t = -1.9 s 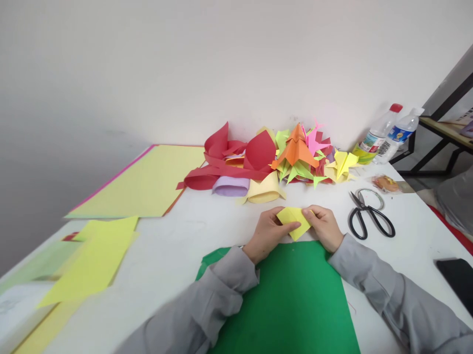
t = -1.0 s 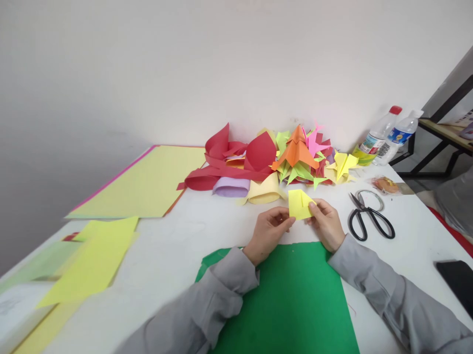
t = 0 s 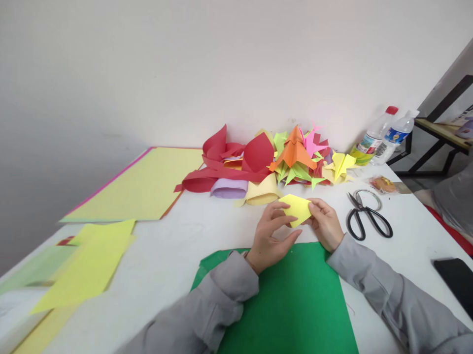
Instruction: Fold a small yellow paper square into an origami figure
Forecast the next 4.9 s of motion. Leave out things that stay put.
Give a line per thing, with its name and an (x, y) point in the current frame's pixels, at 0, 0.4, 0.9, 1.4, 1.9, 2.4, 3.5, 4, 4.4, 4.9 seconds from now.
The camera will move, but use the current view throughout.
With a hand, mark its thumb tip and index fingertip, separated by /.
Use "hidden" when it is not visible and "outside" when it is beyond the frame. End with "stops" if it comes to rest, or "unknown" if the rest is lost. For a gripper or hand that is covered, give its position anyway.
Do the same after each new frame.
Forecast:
small folded yellow paper: (296, 209) (290, 222) (286, 225) (292, 229) (294, 230) (293, 230) (295, 209) (293, 217) (294, 261) (293, 260)
left hand: (298, 229)/(297, 220) (283, 207)/(284, 219) (285, 207)/(285, 221) (291, 214)/(292, 210) (295, 217)/(295, 211) (293, 214)/(292, 207) (298, 221)/(287, 200) (283, 213)/(280, 204) (283, 272)/(289, 279) (285, 294)/(287, 287)
right hand: (310, 204)/(305, 203) (301, 212)/(298, 210) (297, 218)/(295, 215) (298, 216)/(295, 209) (297, 218)/(297, 206) (298, 220)/(297, 213) (303, 209)/(303, 202) (304, 228)/(296, 218) (311, 265)/(296, 264) (305, 267)/(304, 264)

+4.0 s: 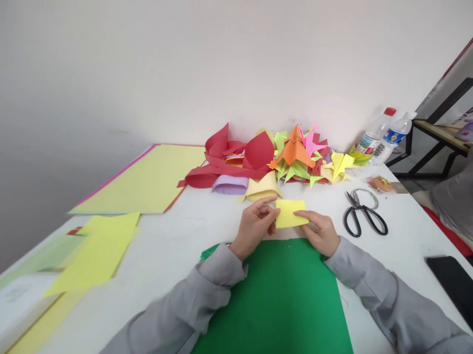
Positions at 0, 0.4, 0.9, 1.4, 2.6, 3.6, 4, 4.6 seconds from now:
small folded yellow paper: (290, 213) (291, 255) (289, 254) stops
left hand: (281, 209)/(279, 201) (280, 265)/(286, 272) (281, 286)/(283, 279) (285, 289)/(282, 285) (284, 278)/(286, 285) (278, 292)/(287, 289) (276, 291)/(286, 292) (269, 279)/(291, 277)
right hand: (301, 224)/(293, 214) (307, 260)/(292, 258) (302, 261)/(300, 258) (294, 250)/(301, 253) (293, 248)/(304, 250) (301, 247)/(302, 251) stops

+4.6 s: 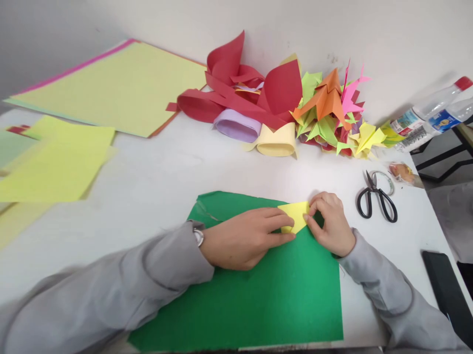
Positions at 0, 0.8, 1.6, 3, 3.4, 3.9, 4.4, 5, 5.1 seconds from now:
left hand: (273, 239)/(295, 242) (270, 238)/(289, 250) (275, 245)/(289, 250) (273, 249)/(286, 248) (274, 249)/(288, 249) (275, 252)/(286, 253) (278, 259)/(282, 260) (285, 268)/(273, 270) (285, 271)/(273, 270)
right hand: (307, 216)/(311, 217) (307, 216)/(311, 218) (324, 221)/(311, 216) (317, 235)/(302, 230) (320, 233)/(306, 230) (313, 240)/(297, 236) (317, 235)/(307, 233) (306, 248)/(296, 234) (304, 248)/(296, 235)

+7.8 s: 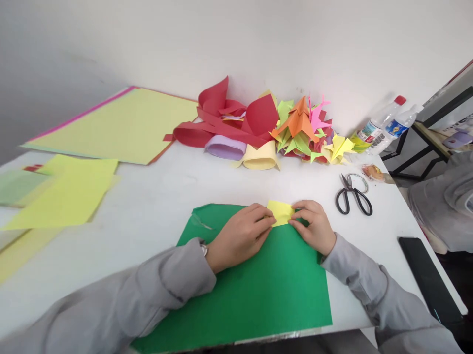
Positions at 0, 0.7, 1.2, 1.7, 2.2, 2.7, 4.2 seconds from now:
small folded yellow paper: (281, 211) (284, 179) (283, 186) (291, 182) (293, 180) (293, 180) (286, 186)
left hand: (271, 225)/(278, 226) (290, 189)/(282, 188) (292, 197)/(286, 196) (284, 191)/(275, 190) (278, 184)/(276, 180) (280, 188)/(274, 179) (289, 194)/(283, 191)
right hand: (290, 221)/(291, 221) (286, 192)/(296, 183) (289, 196)/(294, 186) (294, 193)/(300, 186) (297, 191)/(301, 186) (297, 192)/(300, 186) (292, 195)/(295, 194)

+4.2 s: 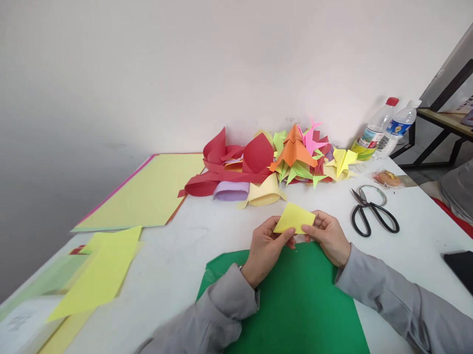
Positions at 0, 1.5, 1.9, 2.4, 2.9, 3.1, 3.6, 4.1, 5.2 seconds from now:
small folded yellow paper: (294, 218) (299, 219) (301, 217) (304, 214) (302, 216) (302, 216) (301, 215) (299, 218) (300, 220)
left hand: (298, 228)/(293, 224) (299, 230)/(297, 226) (292, 224)/(297, 221) (288, 221)/(293, 227) (286, 222)/(289, 234) (286, 220)/(288, 232) (285, 221)/(285, 233) (297, 229)/(293, 236) (282, 217)/(294, 242)
right hand: (301, 228)/(305, 224) (299, 232)/(300, 231) (300, 230)/(301, 229) (303, 226)/(307, 226) (301, 228)/(303, 225) (301, 227)/(303, 225) (301, 227)/(304, 228) (302, 229)/(305, 235) (301, 225)/(302, 232)

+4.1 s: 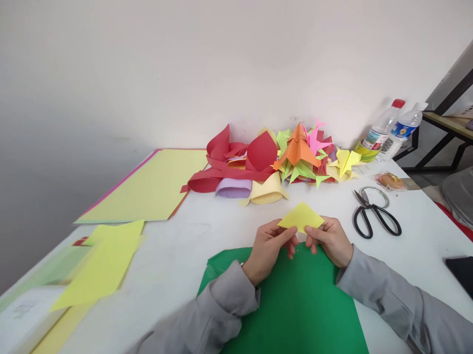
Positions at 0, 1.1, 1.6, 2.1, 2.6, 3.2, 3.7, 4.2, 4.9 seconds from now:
small folded yellow paper: (302, 217) (302, 219) (303, 218) (303, 215) (301, 216) (303, 240) (301, 254) (304, 261) (303, 265)
left hand: (299, 228)/(295, 235) (285, 216)/(296, 241) (290, 221)/(291, 236) (287, 218)/(290, 231) (288, 217)/(289, 232) (295, 231)/(289, 239) (288, 232)/(291, 237) (299, 266)/(303, 260) (294, 263)/(305, 248)
right hand: (304, 228)/(306, 234) (304, 225)/(304, 231) (305, 223)/(305, 230) (306, 221)/(305, 227) (307, 223)/(304, 230) (306, 225)/(306, 223) (305, 242)/(304, 239) (313, 259)/(302, 254) (312, 272)/(303, 270)

